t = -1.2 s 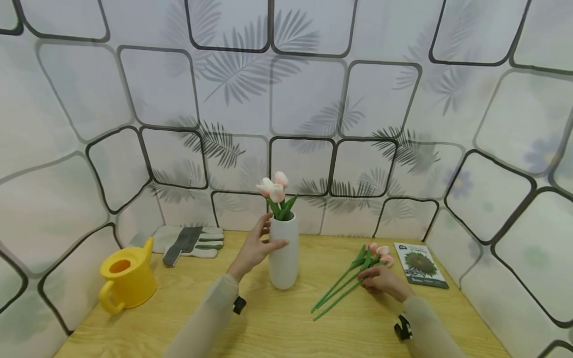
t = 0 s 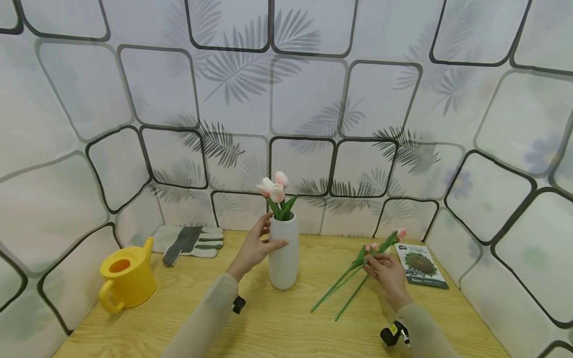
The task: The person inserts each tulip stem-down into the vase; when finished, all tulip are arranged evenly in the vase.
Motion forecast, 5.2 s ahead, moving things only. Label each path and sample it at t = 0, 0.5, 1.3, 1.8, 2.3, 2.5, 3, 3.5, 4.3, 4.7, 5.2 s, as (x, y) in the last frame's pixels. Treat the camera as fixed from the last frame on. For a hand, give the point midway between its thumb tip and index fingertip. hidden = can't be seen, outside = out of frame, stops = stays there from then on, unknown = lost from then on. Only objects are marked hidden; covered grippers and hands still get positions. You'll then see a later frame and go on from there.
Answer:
pink tulip with green stem: (366, 263) (365, 252) (361, 224) (358, 204) (357, 188) (351, 182) (344, 177) (333, 170) (298, 192) (289, 201) (289, 206)
right hand: (371, 255) (366, 245) (363, 218) (360, 197) (354, 183) (348, 180) (341, 173) (328, 168) (294, 197) (287, 206) (287, 201)

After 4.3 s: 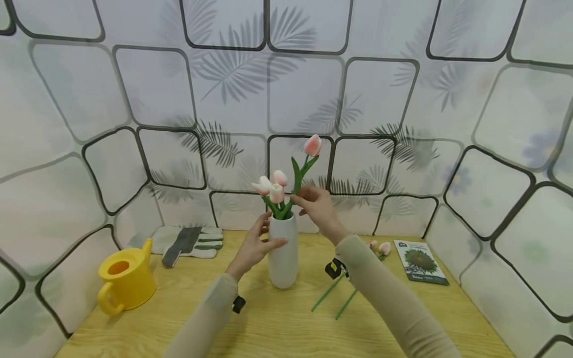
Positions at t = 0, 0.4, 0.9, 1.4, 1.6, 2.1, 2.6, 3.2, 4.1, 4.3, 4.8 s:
pink tulip with green stem: (296, 191) (287, 200) (287, 205) stops
right hand: (292, 196) (285, 204) (286, 200) (285, 204) (288, 203) (307, 211) (333, 222) (350, 240) (368, 265) (370, 268) (370, 270)

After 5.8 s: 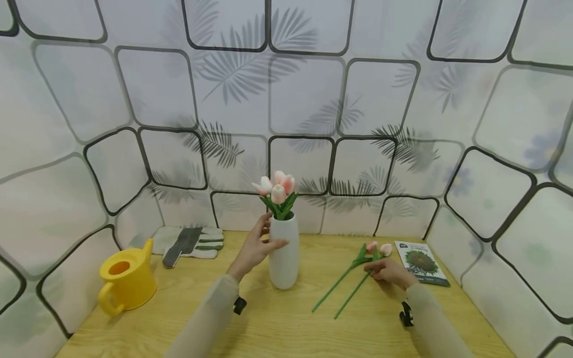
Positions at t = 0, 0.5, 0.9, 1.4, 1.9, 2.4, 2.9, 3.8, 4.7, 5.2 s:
pale pink tulip with green stem: (364, 278) (371, 281) (370, 268) (372, 245) (365, 227) (362, 203) (359, 184) (338, 167) (306, 181) (295, 193)
right hand: (369, 272) (371, 269) (376, 257) (374, 236) (368, 217) (362, 197) (359, 178) (337, 160) (303, 180) (294, 194)

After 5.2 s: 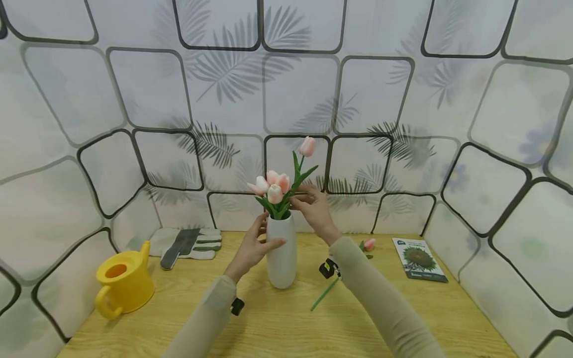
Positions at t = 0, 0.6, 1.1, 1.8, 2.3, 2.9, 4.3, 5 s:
pale pink tulip with green stem: (291, 193) (289, 198) (287, 203) stops
pink tulip with green stem: (338, 279) (338, 279) (338, 279) (338, 279) (338, 279) (338, 279) (341, 269) (346, 271)
right hand: (291, 193) (289, 195) (286, 204) (289, 207) (307, 232) (331, 237) (352, 266) (349, 262)

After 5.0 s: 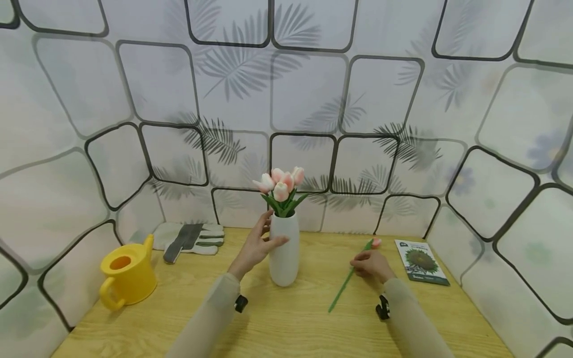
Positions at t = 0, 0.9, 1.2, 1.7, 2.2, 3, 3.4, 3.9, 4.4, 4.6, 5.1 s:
pink tulip with green stem: (355, 271) (356, 256) (357, 247) (359, 231) (364, 216) (353, 189) (355, 176) (339, 168) (322, 178) (315, 186) (300, 198)
right hand: (351, 262) (362, 246) (361, 239) (359, 226) (366, 208) (358, 184) (354, 173) (334, 169) (313, 184) (307, 190) (294, 203)

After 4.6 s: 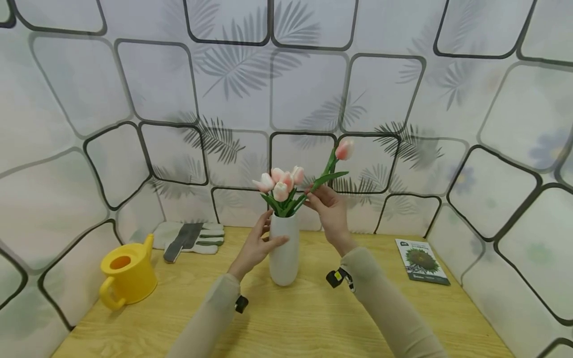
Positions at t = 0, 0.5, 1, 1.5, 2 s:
pink tulip with green stem: (310, 193) (296, 199) (295, 203) (292, 204) (291, 206)
right hand: (307, 190) (294, 202) (292, 205) stops

